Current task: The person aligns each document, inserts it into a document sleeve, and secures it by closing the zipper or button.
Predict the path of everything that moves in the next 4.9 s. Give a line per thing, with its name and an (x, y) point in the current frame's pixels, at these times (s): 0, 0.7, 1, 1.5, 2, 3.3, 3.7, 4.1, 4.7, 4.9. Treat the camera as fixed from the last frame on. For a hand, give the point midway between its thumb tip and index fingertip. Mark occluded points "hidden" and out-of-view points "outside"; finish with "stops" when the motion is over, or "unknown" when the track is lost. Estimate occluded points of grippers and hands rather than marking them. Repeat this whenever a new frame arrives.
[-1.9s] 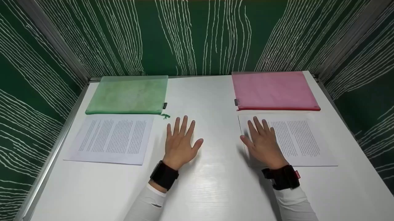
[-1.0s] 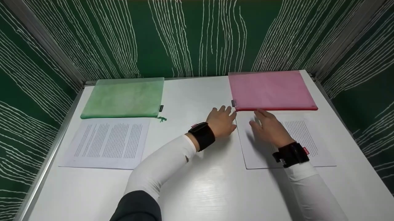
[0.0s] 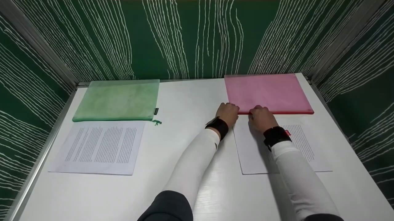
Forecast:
pink zippered document sleeve: (268, 94) (262, 92) (252, 89) (218, 100) (183, 132) (182, 139) stops
left hand: (244, 113) (247, 104) (245, 94) (226, 111) (212, 144) stops
right hand: (259, 114) (262, 105) (259, 96) (236, 105) (217, 132) (216, 150) (217, 149) (219, 148) stops

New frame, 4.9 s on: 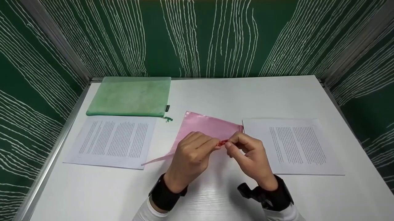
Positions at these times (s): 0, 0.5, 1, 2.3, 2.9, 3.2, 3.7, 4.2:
pink zippered document sleeve: (202, 134) (201, 137) (200, 137) (197, 137) stops
left hand: (228, 144) (224, 142) (222, 142) (217, 139) (217, 139) (214, 138) (211, 137) (207, 137)

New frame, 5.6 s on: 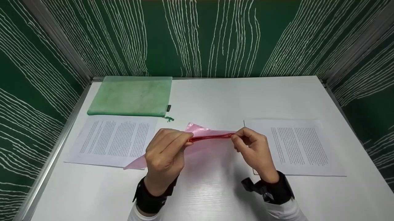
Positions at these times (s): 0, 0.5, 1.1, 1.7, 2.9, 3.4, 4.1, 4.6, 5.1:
left hand: (202, 136) (195, 136) (190, 134) (189, 135) (181, 134) (181, 135) (178, 134) (176, 136) (174, 136)
right hand: (241, 137) (241, 137) (243, 136) (246, 135) (251, 132) (251, 132) (253, 131) (255, 131) (256, 130)

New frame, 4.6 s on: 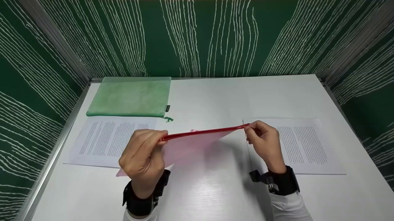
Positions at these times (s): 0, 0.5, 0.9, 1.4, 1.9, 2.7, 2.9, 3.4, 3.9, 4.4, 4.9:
pink zippered document sleeve: (190, 143) (189, 144) (189, 143) (190, 144) (189, 145) (186, 145) (186, 146) (187, 145) (191, 145) (193, 148) (195, 151)
left hand: (174, 134) (172, 135) (172, 135) (173, 137) (171, 138) (163, 136) (164, 137) (166, 135) (183, 133) (196, 136) (207, 140)
right hand: (254, 129) (255, 128) (256, 127) (256, 128) (258, 128) (260, 127) (260, 127) (259, 128) (263, 129) (248, 132) (230, 151)

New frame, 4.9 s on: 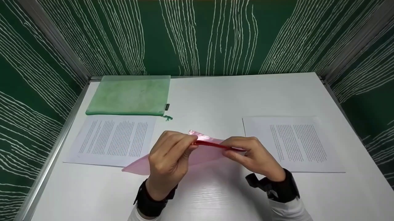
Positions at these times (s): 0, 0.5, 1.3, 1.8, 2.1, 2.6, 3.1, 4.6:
pink zippered document sleeve: (194, 150) (205, 140) (226, 121) (223, 117) (223, 116) (230, 108) (232, 105) (210, 118)
left hand: (206, 140) (199, 134) (193, 129) (188, 122) (186, 119) (190, 118) (192, 125) (186, 116)
right hand: (230, 149) (254, 131) (275, 118) (266, 123) (265, 129) (270, 125) (271, 120) (246, 111)

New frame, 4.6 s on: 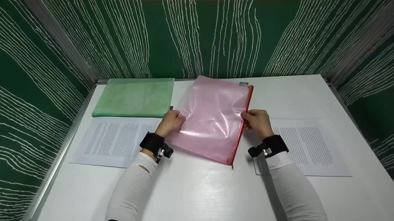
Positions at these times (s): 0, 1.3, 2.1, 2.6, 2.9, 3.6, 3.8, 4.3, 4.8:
printed white paper document: (297, 145) (297, 145) (297, 145) (297, 145) (297, 145) (293, 144) (292, 141) (295, 139) (284, 115)
left hand: (189, 118) (192, 119) (240, 139) (269, 166) (268, 166) (268, 160) (268, 160) (271, 171) (244, 133)
right hand: (249, 113) (252, 116) (283, 130) (287, 147) (286, 152) (296, 171) (298, 161) (313, 155) (314, 129)

